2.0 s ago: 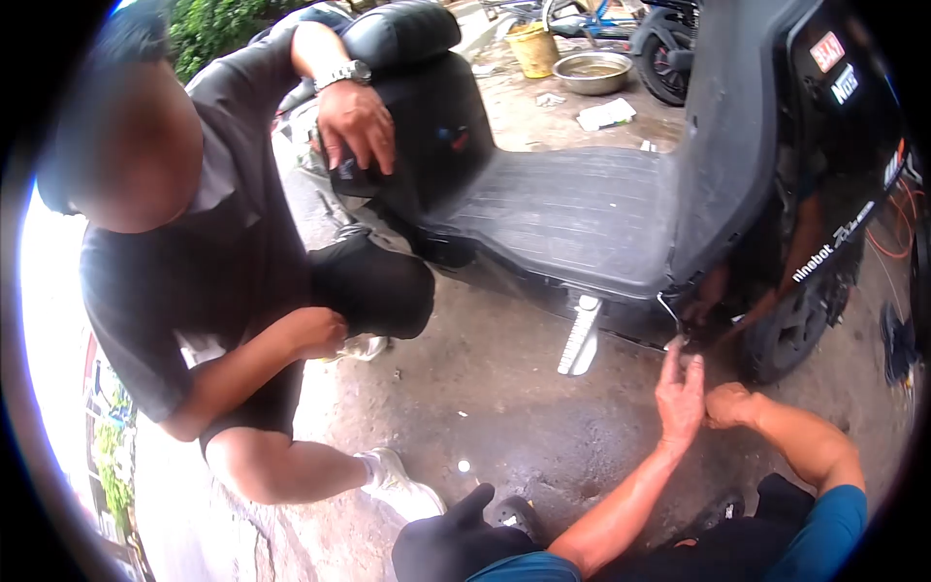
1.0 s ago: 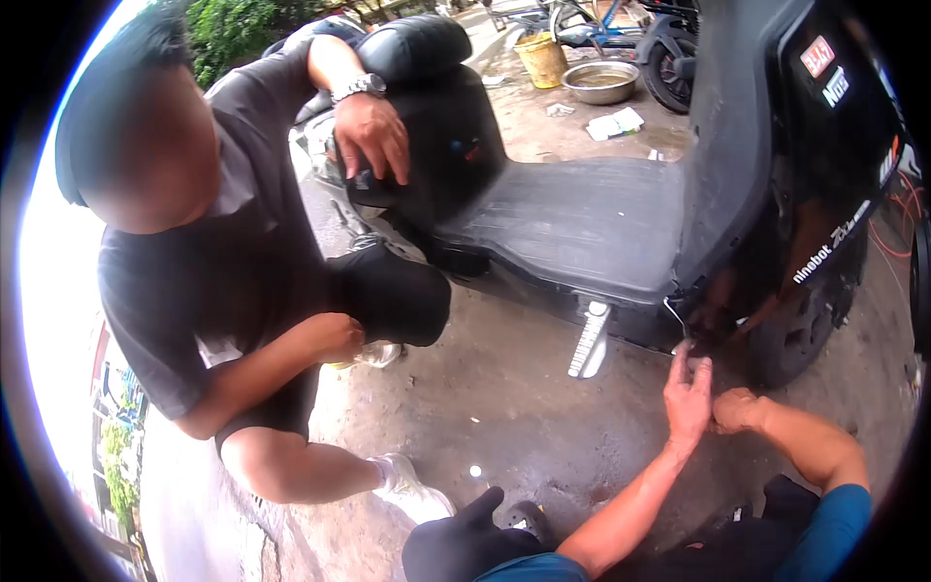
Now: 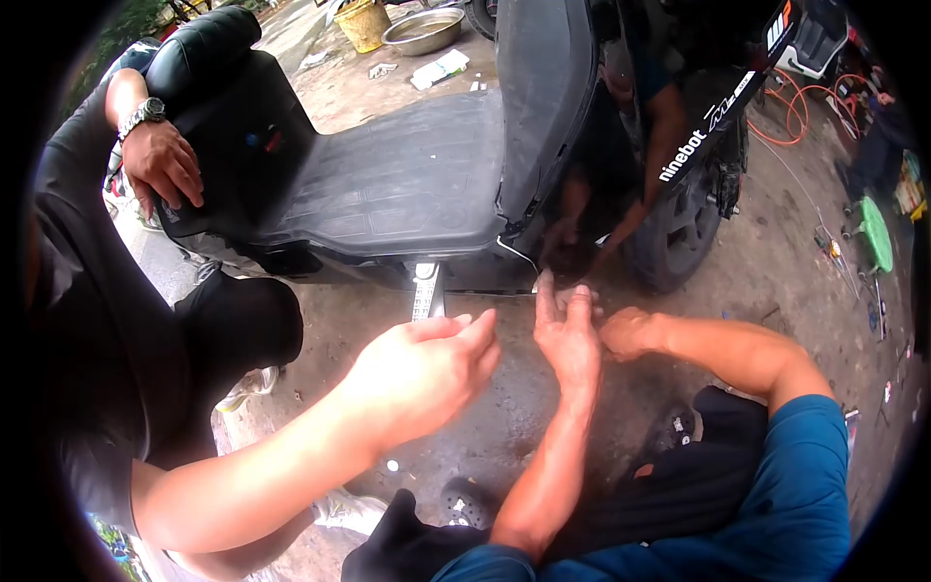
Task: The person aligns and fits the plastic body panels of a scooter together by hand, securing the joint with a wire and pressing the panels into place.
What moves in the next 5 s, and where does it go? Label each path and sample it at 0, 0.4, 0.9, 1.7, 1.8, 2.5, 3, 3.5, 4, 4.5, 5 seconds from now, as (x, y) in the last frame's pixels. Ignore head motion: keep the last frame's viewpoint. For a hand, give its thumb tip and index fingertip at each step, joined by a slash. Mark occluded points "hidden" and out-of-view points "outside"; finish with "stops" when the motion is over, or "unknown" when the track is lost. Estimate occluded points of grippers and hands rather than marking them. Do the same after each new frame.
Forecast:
left hand: (582, 288)/(546, 273) (600, 293)/(548, 274) (622, 306)/(571, 282) (604, 303)/(551, 280) (599, 301)/(551, 280) (586, 284)/(544, 265) (588, 285)/(544, 264) (581, 286)/(541, 266) (560, 290)/(521, 273) (511, 286)/(463, 279) (525, 286)/(471, 276)

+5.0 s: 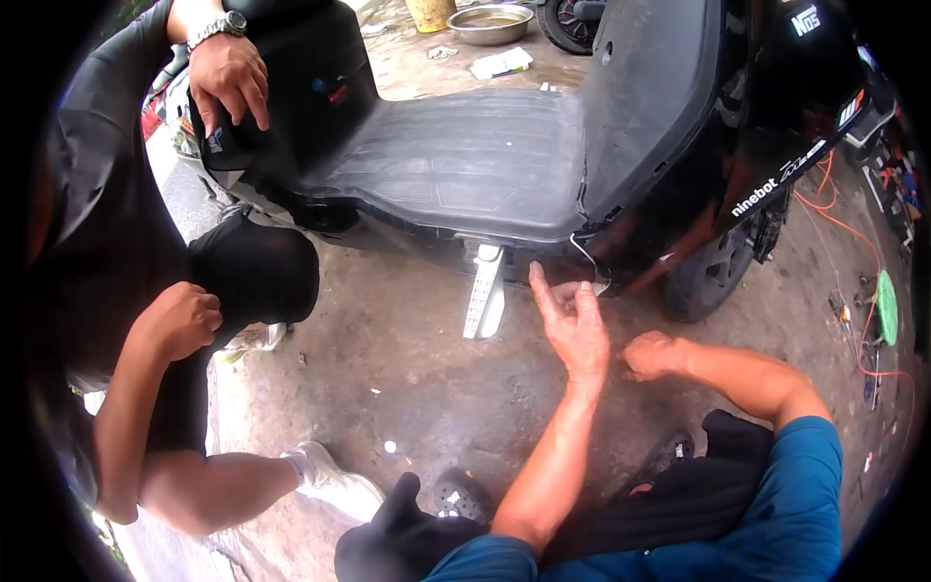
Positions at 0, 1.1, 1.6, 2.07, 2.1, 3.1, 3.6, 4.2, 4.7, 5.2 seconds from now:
left hand: (584, 287)/(531, 268) (622, 295)/(593, 266) (605, 219)/(561, 195) (629, 234)/(583, 199) (627, 236)/(581, 200) (630, 249)/(584, 209) (615, 254)/(567, 218) (632, 244)/(587, 203) (636, 246)/(586, 200) (637, 252)/(582, 208)
right hand: (629, 377)/(626, 362) (631, 376)/(631, 368) (639, 388)/(643, 374) (640, 389)/(633, 378) (639, 388)/(632, 377) (630, 381)/(626, 369) (625, 380)/(629, 372) (624, 375)/(628, 367) (629, 379)/(625, 363) (634, 384)/(633, 368)

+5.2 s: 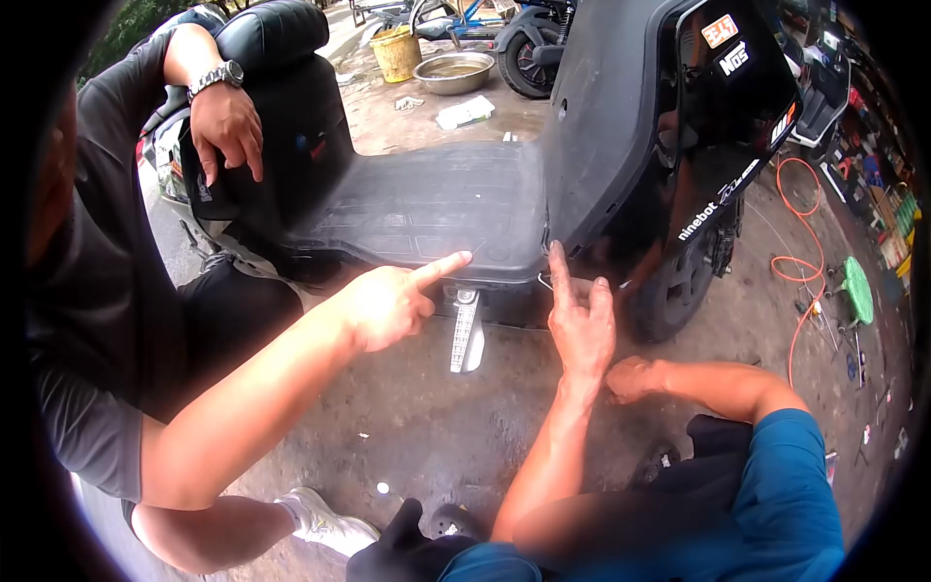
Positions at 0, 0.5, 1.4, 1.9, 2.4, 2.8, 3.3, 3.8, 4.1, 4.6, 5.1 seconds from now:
left hand: (598, 282)/(546, 249) (611, 314)/(585, 282) (612, 316)/(579, 284) (606, 317)/(575, 287) (603, 318)/(574, 288) (600, 313)/(570, 285) (613, 284)/(558, 256) (569, 274)/(522, 246) (590, 296)/(548, 265) (590, 314)/(552, 282) (584, 304)/(545, 273)

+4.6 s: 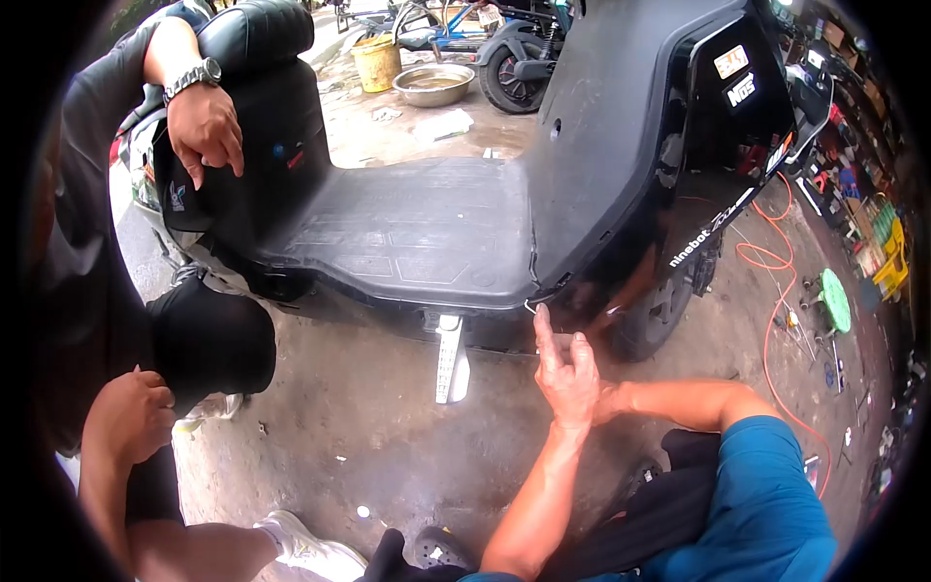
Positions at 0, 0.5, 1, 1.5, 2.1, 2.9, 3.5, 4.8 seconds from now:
left hand: (578, 340)/(539, 307) (573, 331)/(533, 299) (568, 297)/(520, 268) (581, 299)/(539, 268) (570, 306)/(531, 275) (572, 297)/(564, 288) (580, 295)/(570, 283) (582, 301)/(545, 265)
right hand: (580, 422)/(580, 415) (584, 418)/(586, 410) (584, 423)/(584, 411) (588, 420)/(591, 411) (588, 419)/(590, 413) (649, 334)/(651, 319) outside outside

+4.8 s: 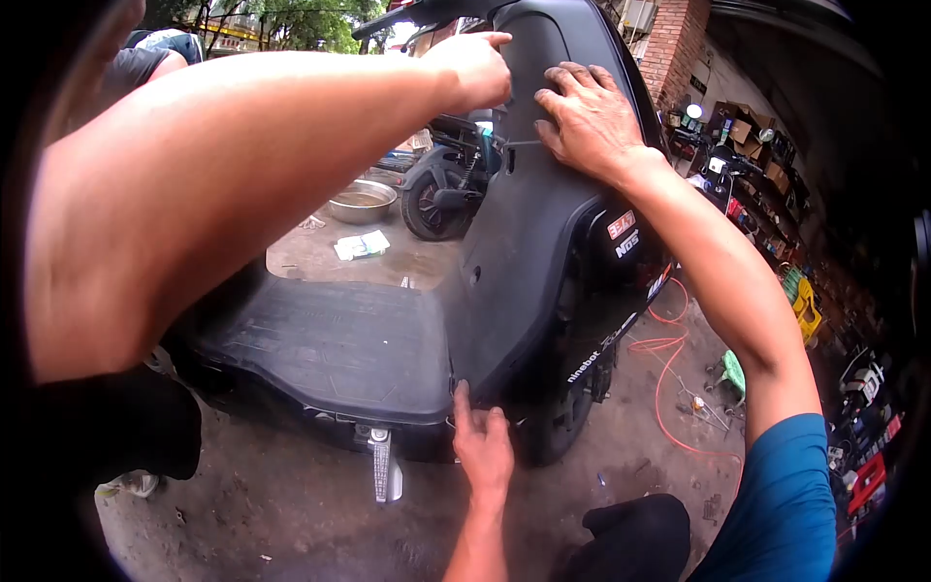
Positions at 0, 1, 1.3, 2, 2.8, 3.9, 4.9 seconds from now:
left hand: (496, 415)/(464, 387) (494, 413)/(464, 386) (496, 415)/(459, 389) (498, 421)/(461, 392) (503, 425)/(473, 397) (493, 549)/(510, 532) (487, 547)/(498, 534)
right hand: (544, 120)/(545, 89) (523, 273)/(531, 241) (562, 279)/(567, 238) (636, 264)/(668, 212) (627, 273)/(660, 231) (664, 237)/(686, 210) (666, 237)/(680, 213)

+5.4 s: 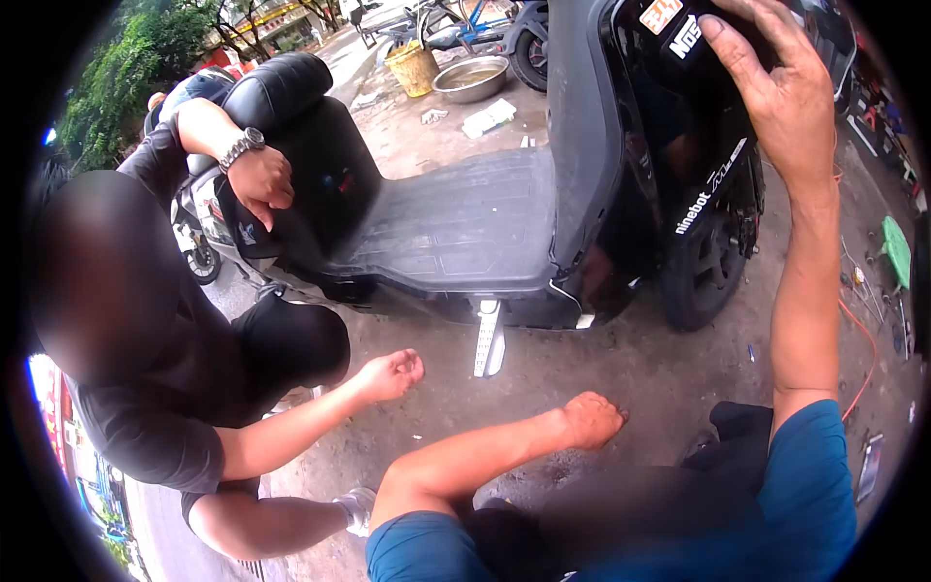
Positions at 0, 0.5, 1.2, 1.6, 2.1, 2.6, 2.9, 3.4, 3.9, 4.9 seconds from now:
left hand: (602, 431)/(615, 419) (604, 439)/(614, 426) (611, 432)/(610, 426) (623, 446)/(627, 437) (627, 460)/(625, 455) (629, 457)/(637, 447) (625, 451)/(634, 441) (619, 440)/(617, 439) (502, 361)/(495, 337) (495, 354)/(469, 314)
right hand: (724, 35)/outside (686, 35)/outside (643, 32)/outside (657, 35)/(669, 6) (649, 38)/(664, 11) (656, 37)/(676, 10) (654, 43)/(671, 13) (655, 47)/(663, 14) (675, 31)/(689, 7) (684, 36)/(712, 15)

